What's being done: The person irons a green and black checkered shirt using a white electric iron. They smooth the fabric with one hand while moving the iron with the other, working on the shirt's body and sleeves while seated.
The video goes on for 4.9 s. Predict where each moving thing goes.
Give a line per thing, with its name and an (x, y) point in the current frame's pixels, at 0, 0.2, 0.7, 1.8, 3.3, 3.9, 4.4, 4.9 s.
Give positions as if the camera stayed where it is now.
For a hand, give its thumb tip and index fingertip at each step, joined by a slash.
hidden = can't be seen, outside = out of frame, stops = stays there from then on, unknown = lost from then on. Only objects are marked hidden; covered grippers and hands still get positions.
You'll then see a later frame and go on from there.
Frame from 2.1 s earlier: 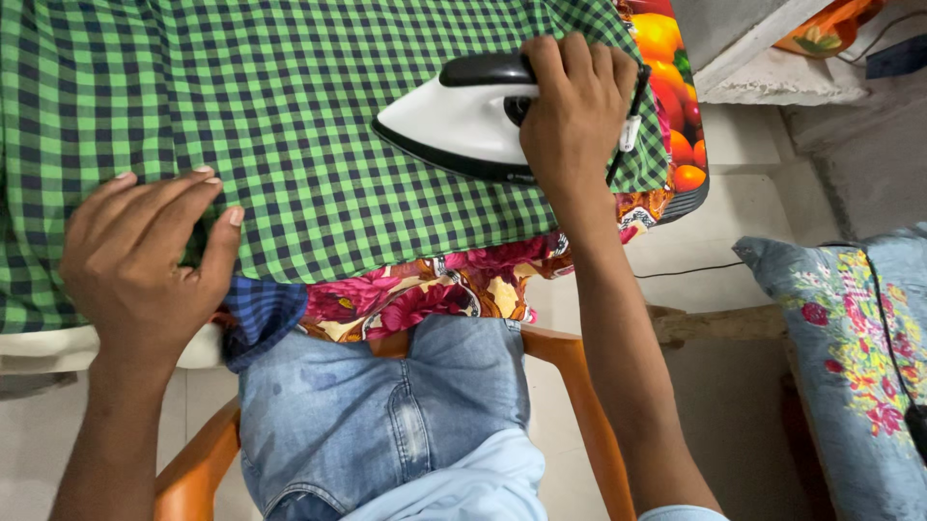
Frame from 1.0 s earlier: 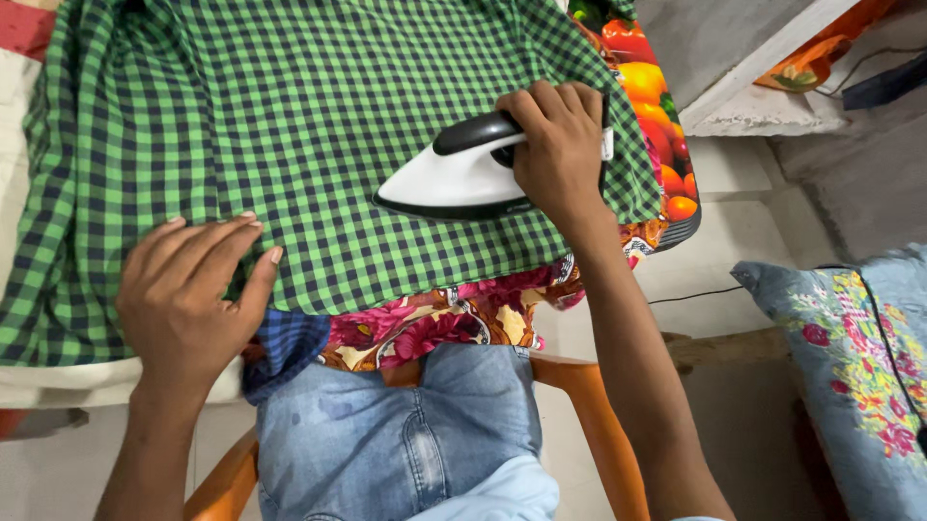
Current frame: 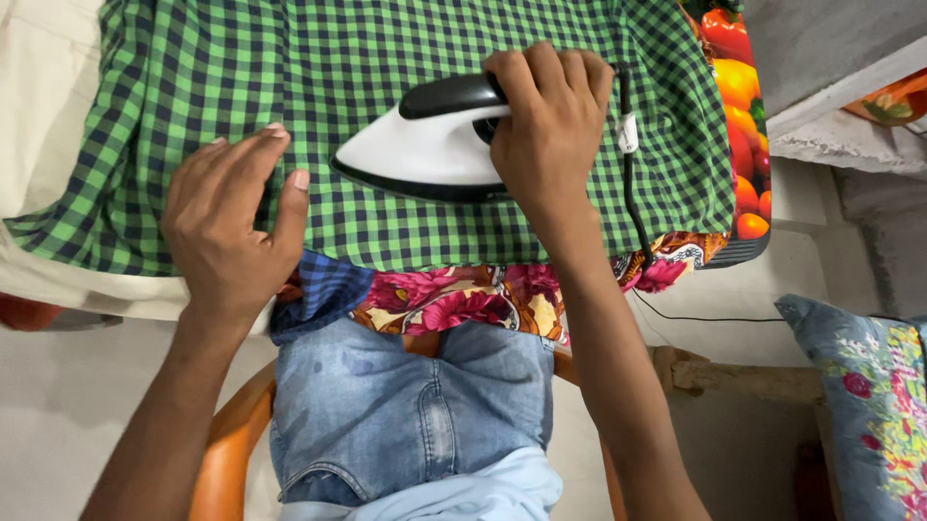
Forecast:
white electric iron with black handle: (463, 137) (451, 105) (436, 48) (402, 198) (421, 8) outside outside outside
left hand: (292, 174)/(281, 145) (300, 176)/(281, 146) (291, 186)/(278, 150) (211, 167)/(226, 129) (270, 182)/(264, 134) (282, 184)/(284, 146) (287, 191)/(293, 153) (282, 191)/(289, 155)
right hand: (528, 102)/(499, 69) (507, 60)/(483, 33) outside (432, 133)/(414, 126) outside unknown

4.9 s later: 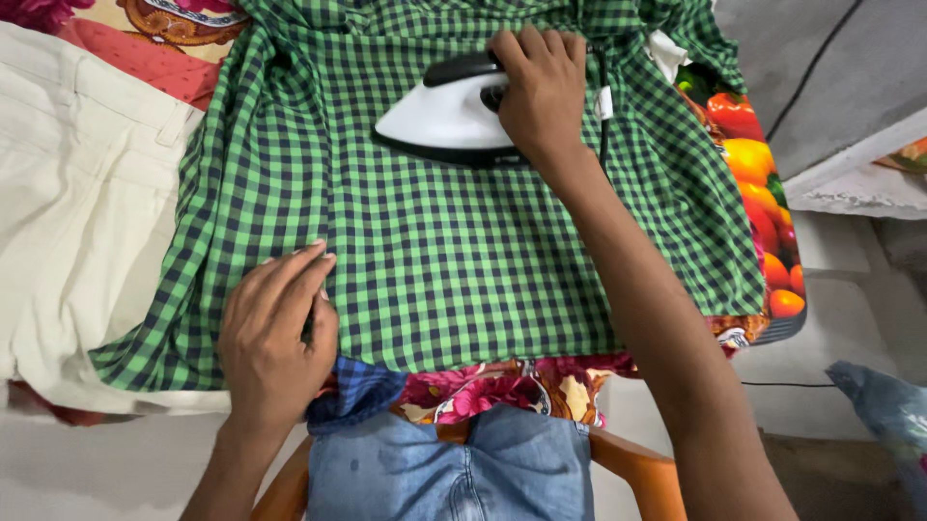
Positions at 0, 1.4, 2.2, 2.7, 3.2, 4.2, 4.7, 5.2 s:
white electric iron with black handle: (478, 111) hidden hidden (585, 136) (595, 212) (589, 149) hidden hidden
left hand: (320, 293)/(326, 262) (313, 285)/(330, 261) (321, 290)/(338, 274) (326, 288)/(345, 270) (316, 292)/(335, 274) (323, 278)/(343, 263) (326, 274)/(349, 263) (333, 281)/(354, 266)

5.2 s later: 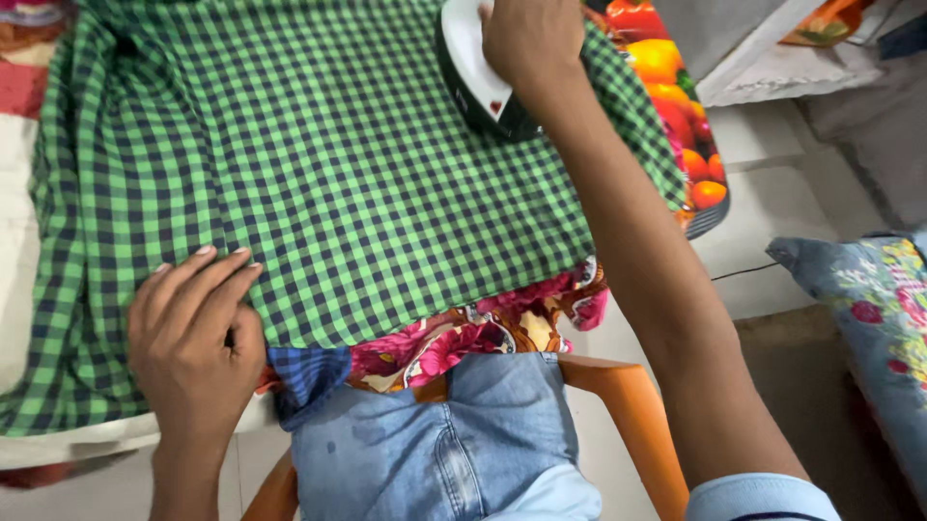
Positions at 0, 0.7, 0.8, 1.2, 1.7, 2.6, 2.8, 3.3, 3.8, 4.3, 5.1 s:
white electric iron with black handle: hidden (564, 189) (556, 179) (537, 133) (503, 58) (503, 60) (491, 62) (434, 70) (355, 47) (309, 27) (593, 16)
green and black checkered shirt: (333, 152) (333, 152) (333, 152) (333, 152) (333, 152) (333, 152) (333, 152) (333, 152) (338, 167) (350, 185) (361, 135)
left hand: (226, 298)/(247, 277) (489, 277)/(464, 201) (490, 278)/(465, 201) (489, 272)/(463, 201) (490, 274)/(464, 202) (299, 6)/outside outside outside outside outside (313, 0)/outside

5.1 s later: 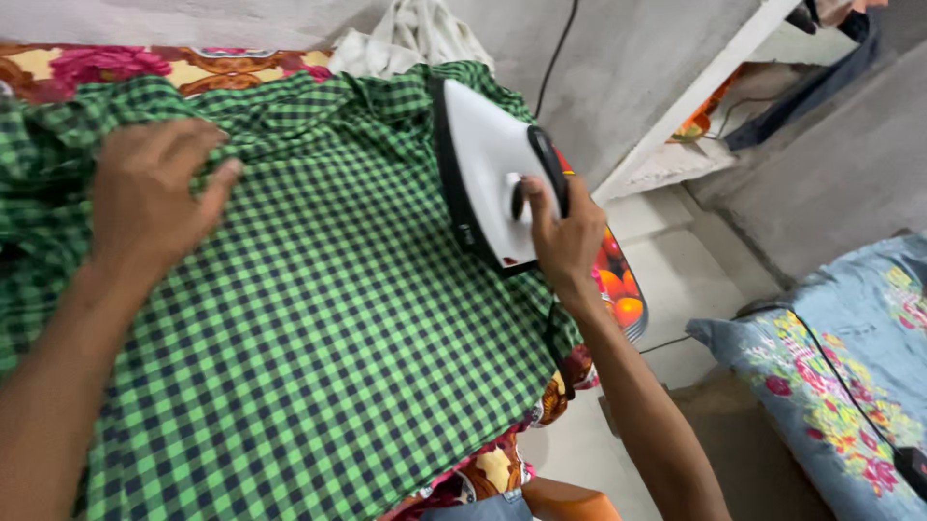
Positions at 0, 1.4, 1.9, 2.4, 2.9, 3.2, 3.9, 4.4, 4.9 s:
white electric iron with black handle: (497, 177) (604, 185) (617, 186) (614, 179) (608, 176) (604, 171) (584, 159) stops
green and black checkered shirt: (275, 289) (275, 289) (275, 289) (275, 289) (275, 289) (275, 289) (275, 289) (275, 289) (272, 249)
left hand: (235, 181)/(218, 152) (359, 348)/(380, 270) (360, 347)/(382, 270) (360, 348)/(379, 268) (352, 347)/(378, 268) (357, 332)/(381, 258) outside/(246, 449) outside/(202, 501) (138, 483)/(122, 476)
right hand: (529, 179)/(552, 192) (599, 215)/(607, 215) (611, 217)/(623, 217) (596, 215)/(621, 218) (596, 214)/(628, 216) (621, 225)/(660, 228) (534, 340)/(523, 315) (547, 339)/(536, 325) (568, 296)/(564, 291)

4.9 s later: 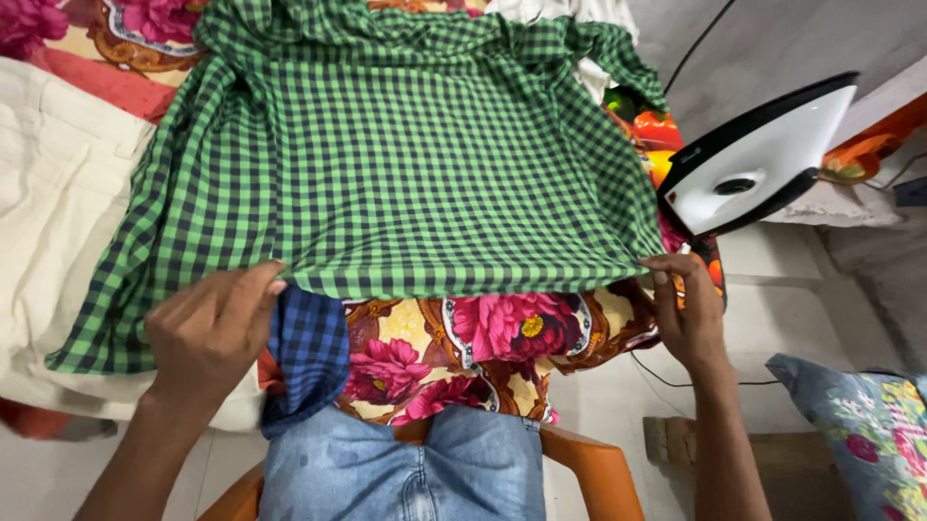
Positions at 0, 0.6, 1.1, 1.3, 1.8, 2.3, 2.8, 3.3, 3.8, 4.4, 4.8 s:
green and black checkered shirt: (398, 166) (383, 157) (409, 347) (405, 333) (402, 323) (410, 276) (410, 247) (418, 261) (427, 253) (420, 251) (421, 233)
left hand: (278, 277)/(270, 267) (188, 242)/(147, 238) outside outside (367, 270)/(353, 223) (316, 147)/(315, 101) (376, 117)/(352, 89) (342, 138)/(328, 136) (257, 82)/(237, 51) (367, 148)/(331, 153) (345, 118)/(335, 119)
right hand: (661, 272)/(659, 265) (717, 223)/(723, 215) (735, 507)/(722, 488) (656, 515)/(650, 484) (539, 264)/(545, 248) (518, 150)/(534, 144) (529, 129)/(533, 124) (526, 125)/(528, 120) (544, 129)/(549, 124) (535, 123)/(539, 116) (546, 105)/(550, 96)

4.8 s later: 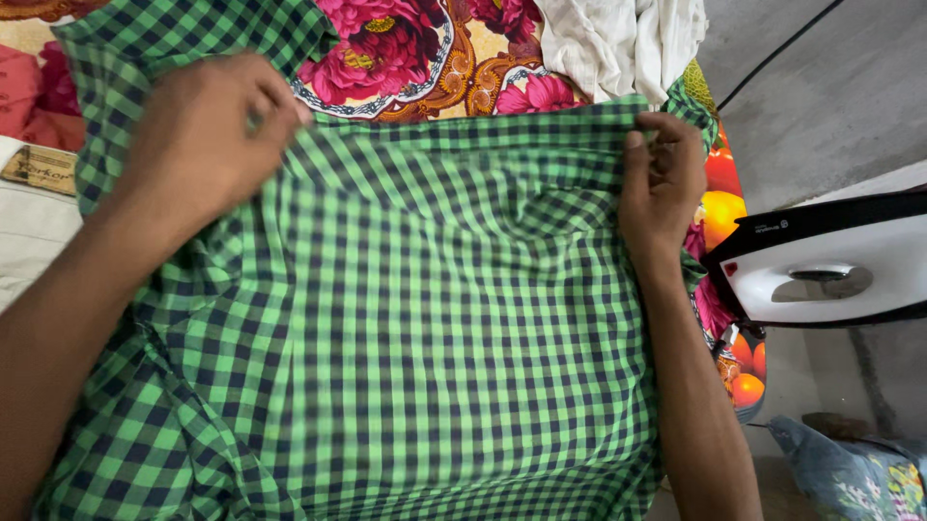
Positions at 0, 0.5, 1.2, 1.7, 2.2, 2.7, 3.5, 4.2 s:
green and black checkered shirt: (413, 333) (404, 325) (417, 308) (403, 325) (403, 330) (404, 326) (397, 333) (389, 314)
left hand: (303, 114)/(284, 111) (301, 107)/(271, 107) (396, 258)/(406, 157) (308, 128)/(285, 125) (326, 153)/(288, 132) (276, 64)/(258, 60) (312, 151)/(276, 107) (298, 124)/(284, 84)
right hand: (634, 135)/(644, 121) (583, 148)/(587, 136) (524, 250)/(522, 175) (570, 173)/(583, 145) (571, 181)/(592, 143) (561, 180)/(577, 149) (581, 178)/(589, 162) (814, 346)/(835, 363)

